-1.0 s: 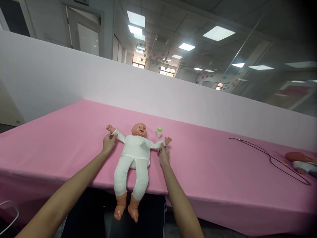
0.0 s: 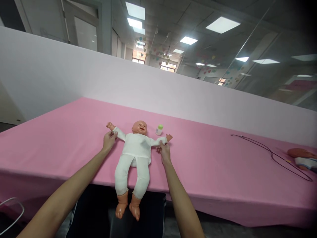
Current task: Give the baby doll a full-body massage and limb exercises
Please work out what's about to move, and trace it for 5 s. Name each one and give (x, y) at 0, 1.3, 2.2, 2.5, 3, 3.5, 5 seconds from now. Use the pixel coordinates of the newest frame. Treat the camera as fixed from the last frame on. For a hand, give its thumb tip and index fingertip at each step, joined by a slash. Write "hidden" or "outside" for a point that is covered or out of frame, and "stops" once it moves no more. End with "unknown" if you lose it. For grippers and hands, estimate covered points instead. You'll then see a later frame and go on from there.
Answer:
left hand: (119, 132)/(118, 133) (124, 136)/(124, 133) (121, 133)/(119, 132) (128, 143)/(132, 140) (118, 132)/(117, 131) (116, 132)/(103, 125) (157, 118)/(160, 125)
right hand: (160, 140)/(160, 142) (155, 144)/(155, 140) (157, 142)/(158, 141) (149, 149)/(148, 145) (159, 142)/(161, 140) (166, 140)/(167, 140) (162, 131)/(160, 125)

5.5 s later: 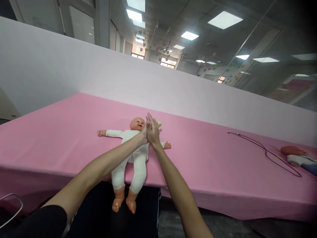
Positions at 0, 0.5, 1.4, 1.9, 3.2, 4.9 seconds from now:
right hand: (149, 120)/(149, 113) (129, 138)/(134, 121) (148, 140)/(149, 133) (151, 141)/(155, 138) (167, 144)/(171, 149) (151, 145)/(152, 145)

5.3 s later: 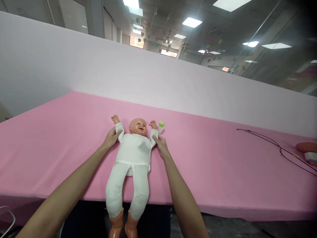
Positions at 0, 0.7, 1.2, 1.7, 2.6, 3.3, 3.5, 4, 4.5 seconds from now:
left hand: (124, 129)/(121, 132) (121, 146)/(120, 145) (124, 129)/(123, 129) (122, 140)/(120, 138) (126, 131)/(122, 138) (124, 136)/(124, 138) (125, 129)/(125, 135) (121, 145)/(122, 141) (118, 129)/(117, 121)
right hand: (153, 136)/(152, 134) (154, 148)/(155, 147) (152, 136)/(151, 137) (154, 143)/(152, 140) (153, 139)/(152, 138) (152, 140)/(152, 138) (153, 137)/(151, 138) (152, 147)/(151, 144) (157, 142)/(156, 135)

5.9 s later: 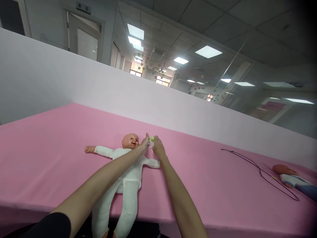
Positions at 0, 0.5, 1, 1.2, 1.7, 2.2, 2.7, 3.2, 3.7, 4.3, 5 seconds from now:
right hand: (154, 146)/(152, 137) (146, 139)/(147, 134) (124, 148)/(135, 135) (136, 145)/(140, 136) (127, 165)/(127, 151) (128, 170)/(133, 159) (130, 160)/(134, 152) (124, 176)/(128, 162) (133, 163)/(138, 155) (130, 161)/(134, 152) (124, 172)/(125, 159)

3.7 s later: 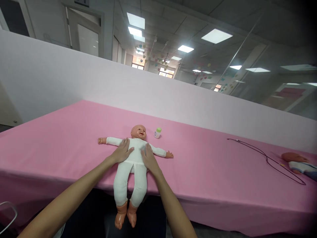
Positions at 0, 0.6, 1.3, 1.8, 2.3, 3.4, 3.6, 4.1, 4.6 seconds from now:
left hand: (133, 148)/(129, 139) (139, 148)/(137, 140) (136, 157)/(138, 147) (122, 158)/(124, 152) (119, 225)/(124, 216) (94, 205)/(96, 206) (100, 197)/(104, 196) (118, 164)/(120, 159) (107, 188)/(110, 186)
right hand: (142, 150)/(146, 144) (140, 148)/(142, 142) (135, 157)/(135, 147) (153, 150)/(153, 145) (166, 148)/(167, 153) (165, 143)/(168, 147) (164, 136)/(164, 139) (156, 134)/(157, 138) (159, 132)/(159, 135)

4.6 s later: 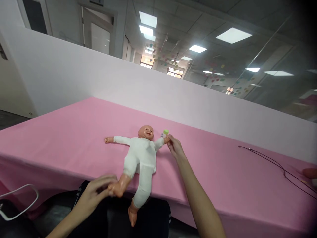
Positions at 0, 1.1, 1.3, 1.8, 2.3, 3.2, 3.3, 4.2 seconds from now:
left hand: (114, 188)/(117, 186) (125, 162)/(126, 157) (135, 150)/(136, 149) (98, 203)/(102, 193) (133, 149)/(134, 148) (117, 165)/(118, 160) (124, 156)/(125, 153) (106, 181)/(110, 175)
right hand: (168, 135)/(167, 138) (158, 140)/(159, 144) (148, 148)/(150, 152) (171, 144)/(173, 146) (152, 145)/(152, 149) (168, 137)/(168, 141) (162, 139)/(162, 143) (169, 137)/(171, 141)

